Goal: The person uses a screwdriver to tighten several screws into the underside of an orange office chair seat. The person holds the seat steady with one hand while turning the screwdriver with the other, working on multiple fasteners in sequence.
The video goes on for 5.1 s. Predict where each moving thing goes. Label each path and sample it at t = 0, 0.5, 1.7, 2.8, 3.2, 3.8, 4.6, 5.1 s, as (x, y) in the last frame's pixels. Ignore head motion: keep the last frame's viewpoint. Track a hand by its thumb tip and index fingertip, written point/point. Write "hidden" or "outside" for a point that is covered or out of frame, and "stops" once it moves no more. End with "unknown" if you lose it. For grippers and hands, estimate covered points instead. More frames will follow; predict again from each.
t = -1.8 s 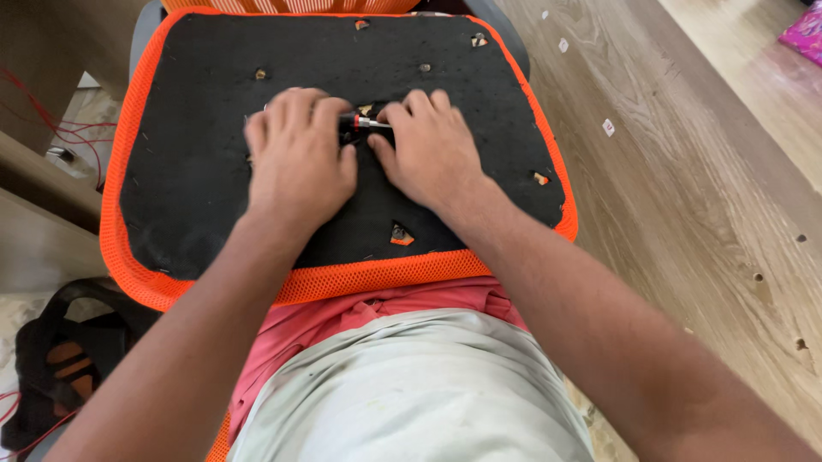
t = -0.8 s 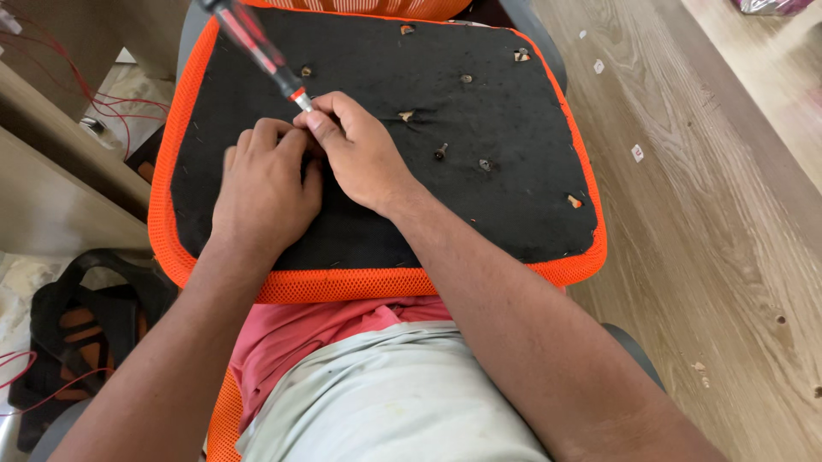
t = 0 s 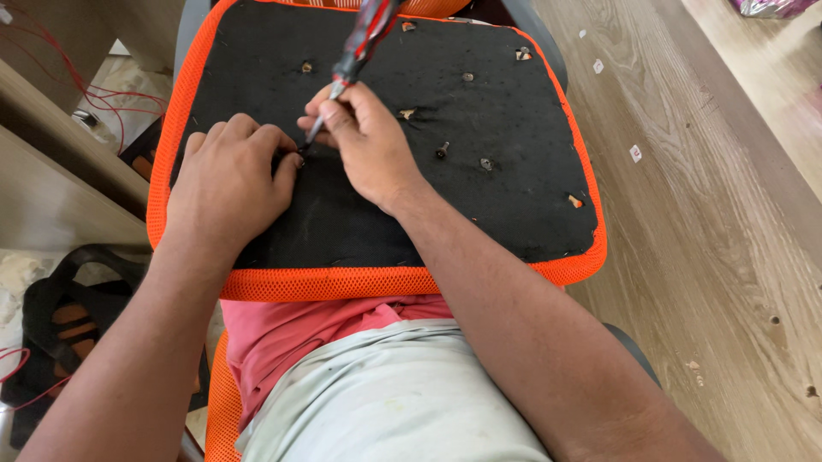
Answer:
red and black screwdriver: (352, 59) (311, 78) (500, 99) (501, 100) (502, 100) (484, 107) (470, 138) (456, 144)
left hand: (294, 161)/(286, 152) (297, 159)/(284, 153) (458, 213)/(449, 207) (460, 230)/(451, 225) (456, 241)/(445, 231) (441, 245)/(419, 232) (439, 245)/(432, 230) (444, 244)/(431, 235)
right hand: (325, 104)/(314, 107) (305, 119)/(290, 114) (475, 141)/(464, 150) (474, 143)/(463, 149) (475, 142)/(463, 146) (460, 167)/(448, 171) (450, 188)/(439, 197) (446, 199)/(427, 186)

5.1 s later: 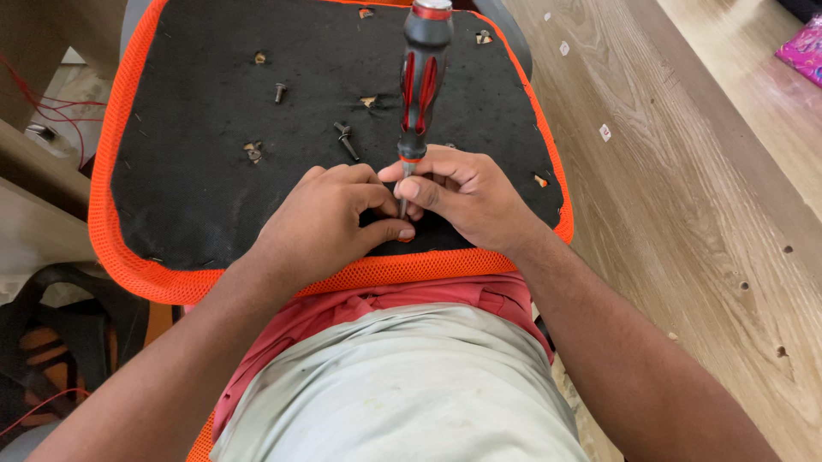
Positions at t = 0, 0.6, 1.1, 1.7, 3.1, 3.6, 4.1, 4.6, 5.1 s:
red and black screwdriver: (414, 131) (408, 135) (413, 117) (403, 121) (404, 124) (411, 136) (416, 141) (412, 141) (386, 140)
right hand: (407, 188)/(389, 177) (406, 185)/(393, 189) (415, 38)/(403, 107) (357, 57)/(382, 105) (379, 45)/(380, 110) (362, 71)/(392, 120) (367, 80)/(395, 116) (372, 43)/(411, 91) (350, 51)/(377, 90)

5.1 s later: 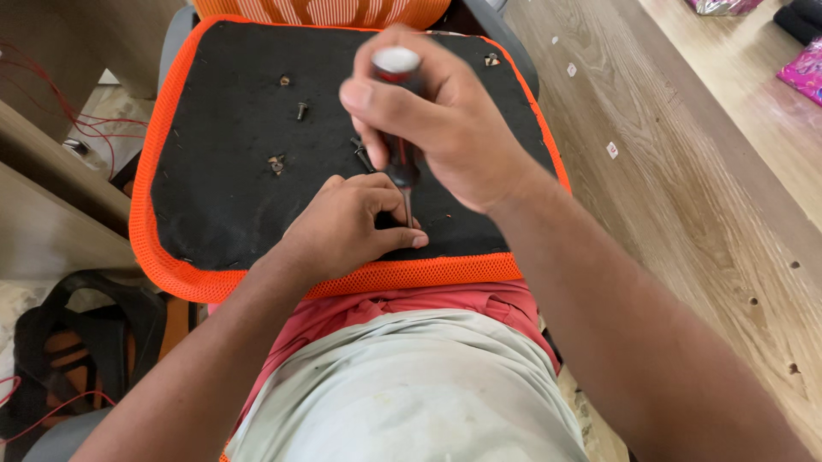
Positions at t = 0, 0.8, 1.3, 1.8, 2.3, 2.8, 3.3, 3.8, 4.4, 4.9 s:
red and black screwdriver: (401, 151) (407, 144) (400, 159) (410, 138) (418, 137) (414, 138) (403, 133) (413, 132) (427, 136) (426, 134)
left hand: (422, 242)/(396, 238) (421, 239)/(409, 237) (422, 237)/(409, 234) (418, 238)/(401, 231) (422, 237)/(416, 226) (419, 235)/(407, 228) (420, 235)/(387, 230) (413, 233)/(409, 222) (420, 235)/(419, 219) (424, 237)/(406, 228)
right hand: (370, 75)/(392, 108) (363, 59)/(377, 103) (357, 81)/(369, 128) (365, 139)/(391, 156) (370, 102)/(394, 119) (369, 89)/(380, 108) (351, 63)/(372, 78) (375, 57)/(392, 67) (381, 72)/(402, 99) (375, 59)/(390, 84)

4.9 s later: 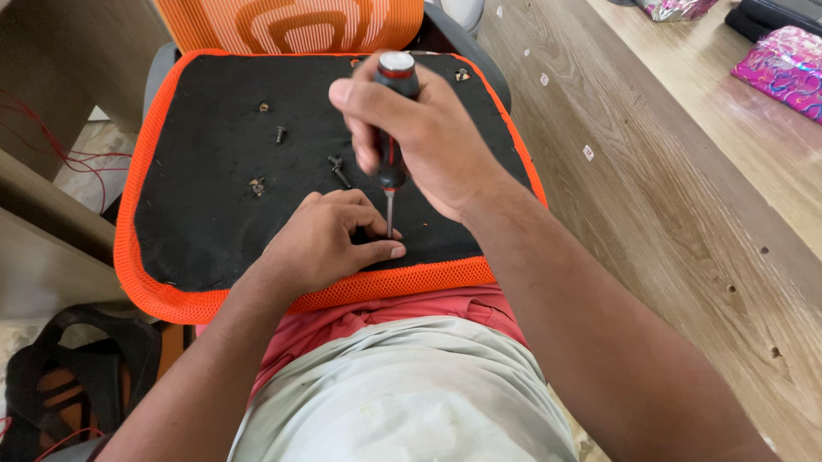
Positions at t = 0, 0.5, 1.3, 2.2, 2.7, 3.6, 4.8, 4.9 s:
red and black screwdriver: (392, 154) (387, 155) (409, 116) (390, 128) stops
right hand: (337, 87)/(353, 109) (340, 87)/(355, 101) (398, 140)/(390, 136) (384, 148)/(382, 152) (384, 151)/(380, 153) stops

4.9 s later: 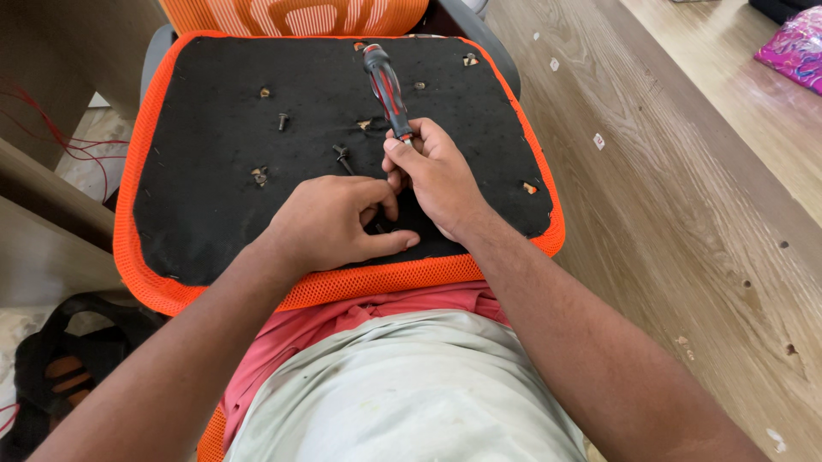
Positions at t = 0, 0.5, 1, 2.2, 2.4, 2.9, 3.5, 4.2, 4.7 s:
left hand: (410, 246)/(379, 226) (407, 228)/(394, 222) (413, 244)/(410, 235) (409, 241)/(403, 239) (416, 237)/(380, 239) (414, 247)/(402, 237) (416, 242)/(383, 239) (412, 241)/(399, 240) (415, 242)/(388, 239)

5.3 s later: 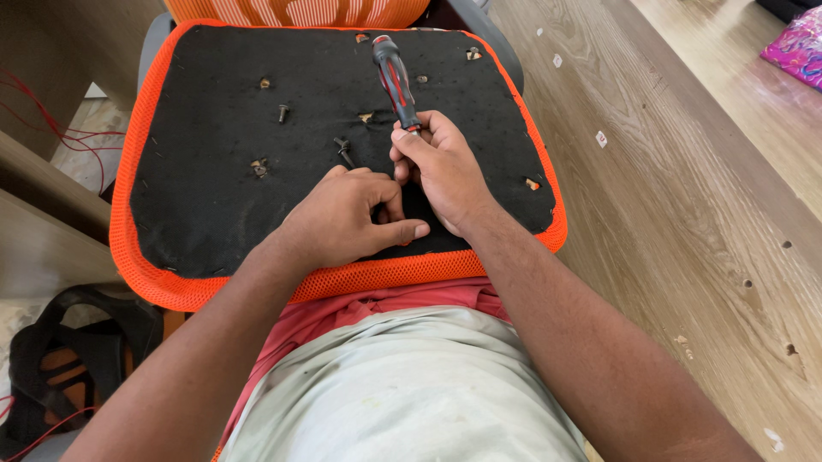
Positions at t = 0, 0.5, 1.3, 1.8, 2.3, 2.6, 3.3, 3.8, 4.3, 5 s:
red and black screwdriver: (406, 112) (406, 112) (405, 112) (404, 112) (406, 113) (406, 113) (403, 103) (382, 112) (389, 137) (389, 149)
left hand: (419, 238)/(383, 237) (415, 239)/(387, 236) (415, 235)/(390, 234) (411, 234)/(397, 233) (418, 236)/(396, 236) (421, 239)/(403, 236) (417, 243)/(414, 227) (410, 244)/(404, 233) (400, 251)/(406, 239) (411, 248)/(404, 228)
right hand: (399, 130)/(395, 128) (400, 132)/(396, 128) (400, 132)/(396, 128) (399, 131)/(395, 128) (399, 133)/(397, 129) (399, 133)/(395, 129) (396, 118)/(396, 135) (400, 129)/(400, 115) (405, 147)/(398, 127) (407, 166)/(406, 145)

